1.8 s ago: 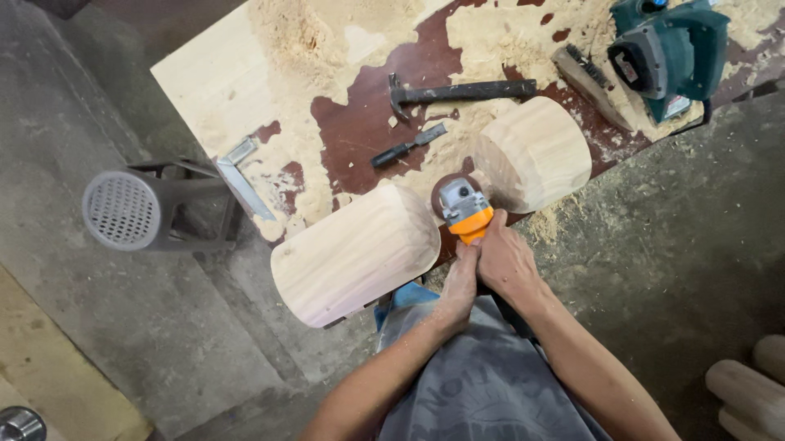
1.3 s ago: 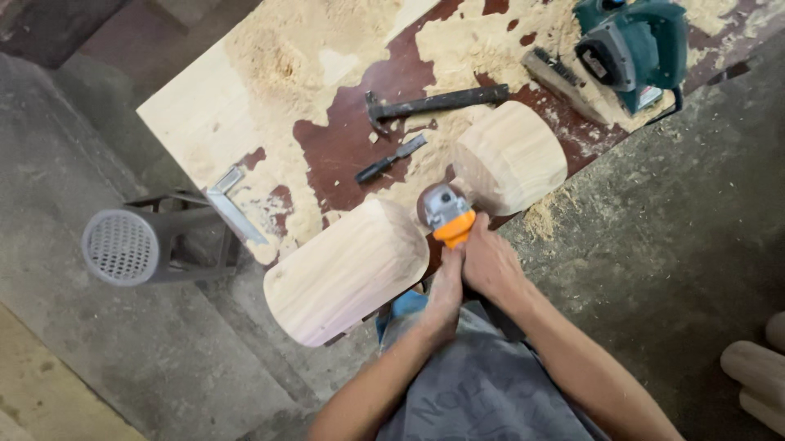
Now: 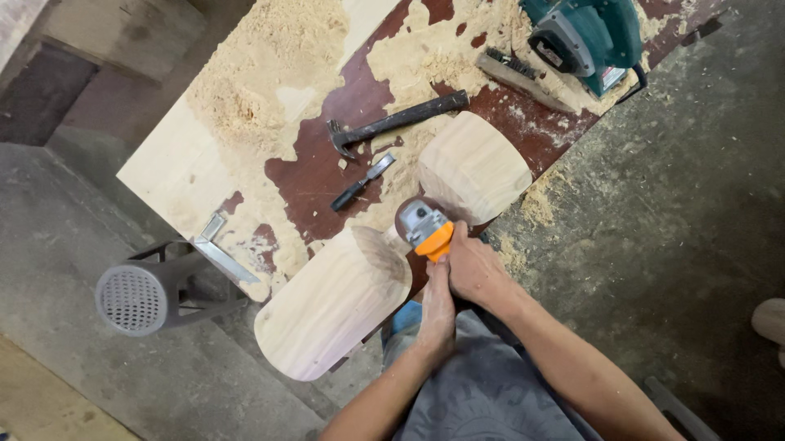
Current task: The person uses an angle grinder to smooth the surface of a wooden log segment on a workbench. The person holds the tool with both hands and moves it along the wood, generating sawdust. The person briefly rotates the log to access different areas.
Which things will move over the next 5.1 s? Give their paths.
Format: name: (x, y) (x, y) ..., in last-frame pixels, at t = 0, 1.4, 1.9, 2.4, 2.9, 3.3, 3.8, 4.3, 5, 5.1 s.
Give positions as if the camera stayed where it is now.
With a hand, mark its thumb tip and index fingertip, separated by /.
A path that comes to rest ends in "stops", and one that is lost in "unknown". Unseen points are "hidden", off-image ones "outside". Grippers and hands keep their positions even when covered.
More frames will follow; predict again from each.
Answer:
orange and silver angle grinder: (429, 233) (441, 237) (436, 237) (434, 224) (434, 224) (441, 248) stops
left hand: (441, 262)/(454, 255) (452, 269)/(463, 255) (448, 265)/(470, 265) (443, 247)/(472, 250) (443, 248)/(471, 242) (454, 277)/(465, 269) (456, 280)/(459, 270) (458, 281)/(456, 263) (458, 280)/(465, 276) (458, 282)/(464, 276)
right hand: (433, 261)/(462, 242) (455, 263)/(469, 243) (441, 269)/(469, 243) (433, 254)/(467, 222) (431, 254)/(466, 220) (439, 282)/(466, 252) stops

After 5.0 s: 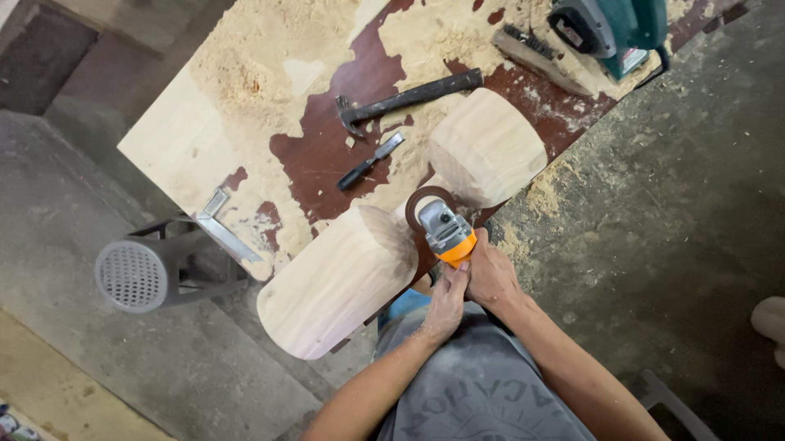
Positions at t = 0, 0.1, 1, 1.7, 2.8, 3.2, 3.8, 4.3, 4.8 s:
orange and silver angle grinder: (449, 235) (449, 236) (457, 233) (450, 229) (451, 238) (452, 232) (451, 227) (454, 221) (473, 231)
left hand: (463, 267)/(469, 263) (463, 269)/(469, 262) (468, 267)/(476, 274) (460, 259)/(471, 250) (466, 265)/(476, 254) (467, 263)/(477, 260) (464, 258)/(475, 244) (470, 248)/(486, 235) (486, 263)/(489, 255)
right hand: (446, 266)/(474, 241) (445, 267)/(472, 240) (450, 265)/(481, 238) (448, 257)/(475, 235) (450, 267)/(478, 239) (448, 262)/(475, 237) (459, 256)/(482, 235) (466, 245)/(488, 221) (467, 263)/(495, 234)

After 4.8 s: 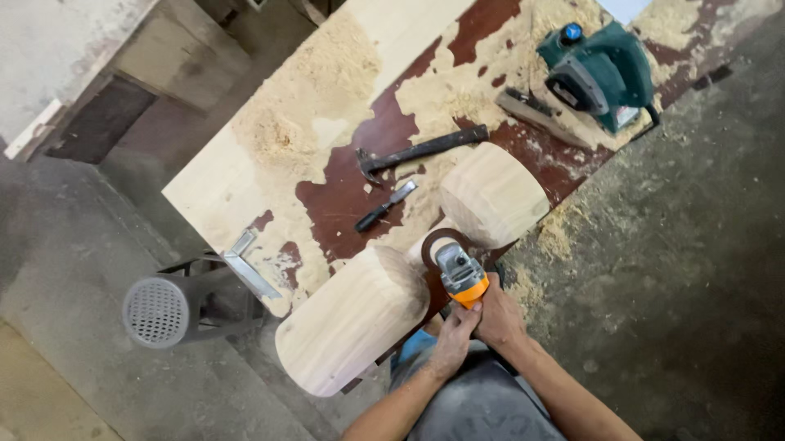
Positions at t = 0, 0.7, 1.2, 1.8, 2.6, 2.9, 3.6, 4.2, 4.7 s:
orange and silver angle grinder: (464, 278) (457, 280) (455, 277) (452, 282) (498, 317) (526, 329) (521, 326) (446, 273) (431, 270)
left hand: (475, 308)/(479, 302) (469, 308)/(468, 297) (465, 303)/(472, 298) (462, 312)/(473, 308) (435, 299)/(434, 294) (430, 258)/(421, 234) (421, 262)/(418, 232) (454, 305)/(470, 303) (443, 294)/(463, 288)
right hand: (458, 307)/(485, 282) (448, 304)/(475, 284) (445, 301)/(474, 279) (446, 309)/(474, 281) (493, 348)/(520, 317) (515, 353)/(548, 329) (511, 352)/(543, 324) (439, 303)/(473, 279) (430, 298)/(459, 276)

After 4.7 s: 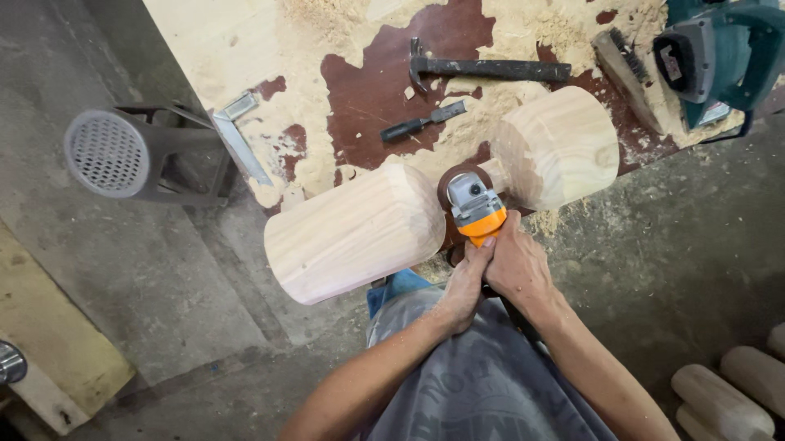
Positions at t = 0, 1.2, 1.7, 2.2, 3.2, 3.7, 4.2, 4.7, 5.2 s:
orange and silver angle grinder: (477, 211) (492, 209) (488, 210) (481, 204) (492, 197) (492, 231) (492, 228) stops
left hand: (487, 242)/(503, 238) (498, 239)/(499, 232) (495, 243)/(491, 231) (488, 238)/(493, 228) (501, 220)/(516, 231) (503, 262)/(511, 259) (502, 258)/(505, 248) stops
right hand: (469, 243)/(507, 226) (477, 237)/(516, 228) (476, 240)/(512, 229) (480, 235)/(510, 223) (486, 225)/(524, 210) (479, 263)/(515, 240) (485, 253)/(515, 236) stops

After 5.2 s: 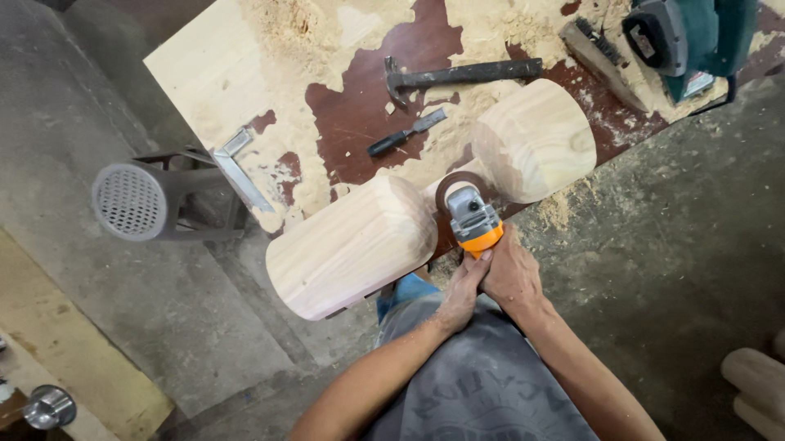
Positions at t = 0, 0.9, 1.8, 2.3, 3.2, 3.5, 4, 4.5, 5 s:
orange and silver angle grinder: (475, 224) (469, 230) (468, 215) (469, 224) (467, 225) (468, 227) (468, 222) (468, 209) (470, 219)
left hand: (484, 255)/(495, 248) (480, 257)/(492, 261) (475, 245)/(489, 237) (480, 254)/(486, 238) (476, 259)/(486, 249) (478, 261)/(488, 249) (478, 253)/(485, 239) (476, 241)/(480, 235) (479, 250)/(482, 240)
right hand: (469, 254)/(501, 233) (463, 263)/(496, 236) (460, 246)/(495, 229) (459, 251)/(492, 231) (459, 256)/(491, 232) (461, 257)/(494, 236) (460, 251)/(490, 232) (462, 238)/(496, 220) (461, 248)/(495, 232)

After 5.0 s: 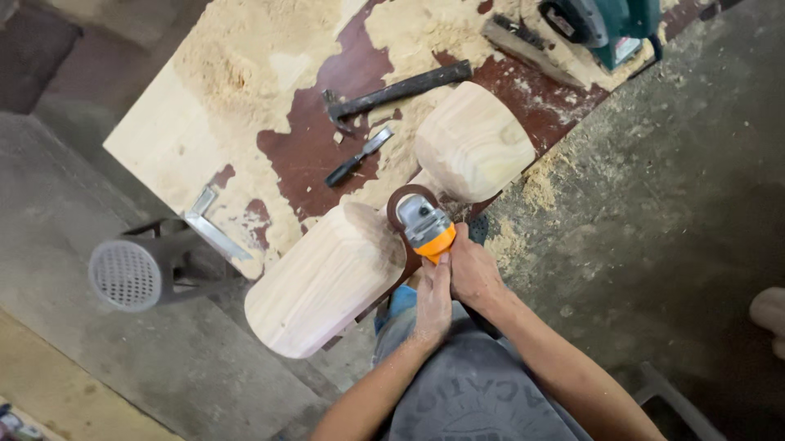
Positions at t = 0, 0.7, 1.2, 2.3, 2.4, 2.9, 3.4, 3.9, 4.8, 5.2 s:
orange and silver angle grinder: (429, 229) (441, 248) (454, 259) (505, 264) (495, 259) (425, 228) (420, 230) (420, 226) (433, 224) (431, 224)
left hand: (443, 258)/(447, 247) (457, 277)/(454, 262) (467, 315)/(440, 335) (406, 212)/(401, 188) (392, 218)/(389, 220) (436, 259)/(454, 248) (434, 258)/(457, 254) (429, 256)/(448, 249) (440, 254)/(454, 254) (440, 256)/(448, 250)
right hand: (426, 259)/(457, 236) (432, 277)/(463, 251) (453, 292)/(479, 265) (499, 294)/(531, 265) (490, 289)/(522, 262) (419, 261)/(454, 232) (422, 258)/(450, 233) (416, 257)/(448, 233) (425, 257)/(461, 226) (425, 258)/(460, 231)

